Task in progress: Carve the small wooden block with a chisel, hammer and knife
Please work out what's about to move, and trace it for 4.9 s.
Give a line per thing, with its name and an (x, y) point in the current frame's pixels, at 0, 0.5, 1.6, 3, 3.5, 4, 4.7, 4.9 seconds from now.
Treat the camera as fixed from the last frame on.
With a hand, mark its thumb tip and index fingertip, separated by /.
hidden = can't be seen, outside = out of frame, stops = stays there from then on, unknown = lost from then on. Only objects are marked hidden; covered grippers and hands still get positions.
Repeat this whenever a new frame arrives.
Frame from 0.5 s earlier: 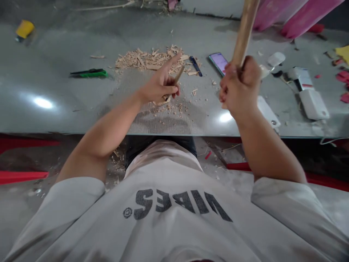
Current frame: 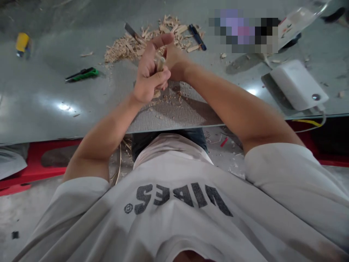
wooden-handled hammer: (146, 45) (157, 42) (162, 44) (164, 48) (160, 46) (185, 4) (184, 50) outside
wooden-handled chisel: (160, 71) (145, 66) (131, 66) (133, 51) (144, 54) (147, 55) (154, 55) (154, 56)
small wooden block: (157, 90) (158, 84) (157, 75) (158, 75) (159, 76) stops
left hand: (171, 65)/(168, 40) (157, 57)/(154, 46) (120, 24)/(133, 58) (131, 26)/(140, 28) (145, 43)/(153, 46) (147, 42)/(162, 52) (161, 58)/(166, 54) (162, 55)/(164, 53)
right hand: (150, 72)/(162, 55) (153, 80)/(175, 42) (162, 72)/(171, 48) (164, 71)/(170, 55) (160, 70)/(166, 50) (187, 20)/(184, 22) (178, 54)/(218, 70) (185, 13)/(230, 50)

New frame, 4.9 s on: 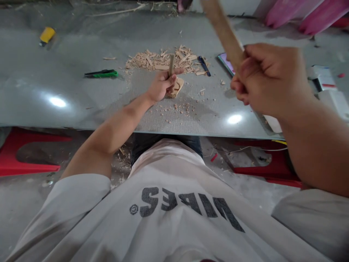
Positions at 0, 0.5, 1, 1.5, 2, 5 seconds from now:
wooden-handled hammer: (226, 35) (207, 68) (216, 64) (226, 44) (232, 42) (169, 65)
wooden-handled chisel: (171, 71) (171, 71) (171, 71) (171, 70) (172, 70) (179, 76)
small wooden block: (176, 87) (176, 87) (176, 87) (176, 87) (176, 87) (178, 94)
left hand: (179, 72)/(178, 71) (179, 70)/(181, 74) (178, 70)/(182, 73) (181, 71)/(182, 75) (180, 70)/(181, 75) (192, 78)/(191, 76)
right hand: (225, 52)/(239, 79) (209, 74)/(230, 92) (220, 77)/(237, 88) (221, 79)/(238, 88) (228, 80)/(237, 87) (175, 83)/(187, 84)

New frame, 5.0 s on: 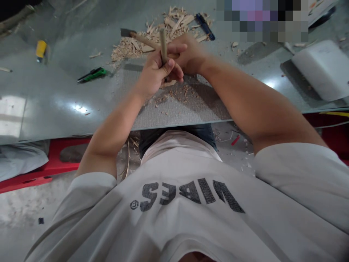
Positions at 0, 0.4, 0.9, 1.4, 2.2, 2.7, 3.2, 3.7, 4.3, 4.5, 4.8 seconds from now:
wooden-handled hammer: (152, 44) (147, 47) (174, 25) outside (208, 29) outside (204, 16) (191, 15) outside outside outside
small wooden block: (170, 78) (166, 80) (156, 86) stops
left hand: (179, 52)/(181, 50) (178, 55)/(181, 53) (180, 56)/(183, 50) (177, 67)/(181, 41) (178, 65)/(181, 49) (179, 67)/(183, 53) (179, 66)/(183, 53) (184, 64)/(188, 40) (179, 64)/(167, 23) (183, 63)/(180, 26) (184, 60)/(186, 43)
right hand: (165, 65)/(179, 62) (165, 66)/(178, 63) outside/(213, 8) (232, 5)/(249, 32) (217, 62)/(229, 74) (216, 41)/(235, 58) (220, 58)/(228, 72) (191, 55)/(211, 69) (182, 2)/(193, 24) unknown

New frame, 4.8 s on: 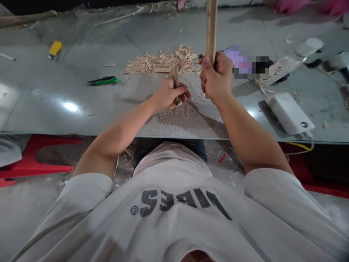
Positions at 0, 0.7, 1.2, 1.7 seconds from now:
wooden-handled hammer: (212, 31) (220, 49) (232, 57) (240, 70)
left hand: (191, 85)/(193, 72) (189, 95)/(199, 71) (188, 95)/(197, 66) (186, 92)/(197, 66)
right hand: (202, 49)/(201, 66) (222, 76)/(216, 83) (224, 92)/(216, 94) (232, 102)/(223, 102)

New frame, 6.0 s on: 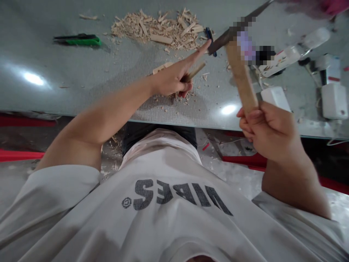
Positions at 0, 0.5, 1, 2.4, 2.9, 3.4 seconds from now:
wooden-handled hammer: (243, 80) (258, 68) (250, 71) (252, 84) (262, 84) hidden
wooden-handled chisel: (191, 76) (189, 64) (187, 61) hidden hidden (190, 73)
left hand: (189, 87)/(208, 41) (198, 74)/(201, 30) (195, 78)/(209, 28) unknown
right hand: (245, 107)/(239, 118) (243, 114)/(232, 119) (236, 99)/(220, 108) (238, 117)/(224, 126) (243, 121)/(229, 127) unknown

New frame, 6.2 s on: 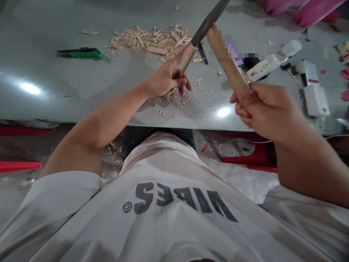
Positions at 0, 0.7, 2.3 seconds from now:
wooden-handled hammer: hidden (228, 67) (273, 28)
left hand: (186, 84)/(191, 46) (188, 82)/(191, 47) (188, 77)/(198, 62)

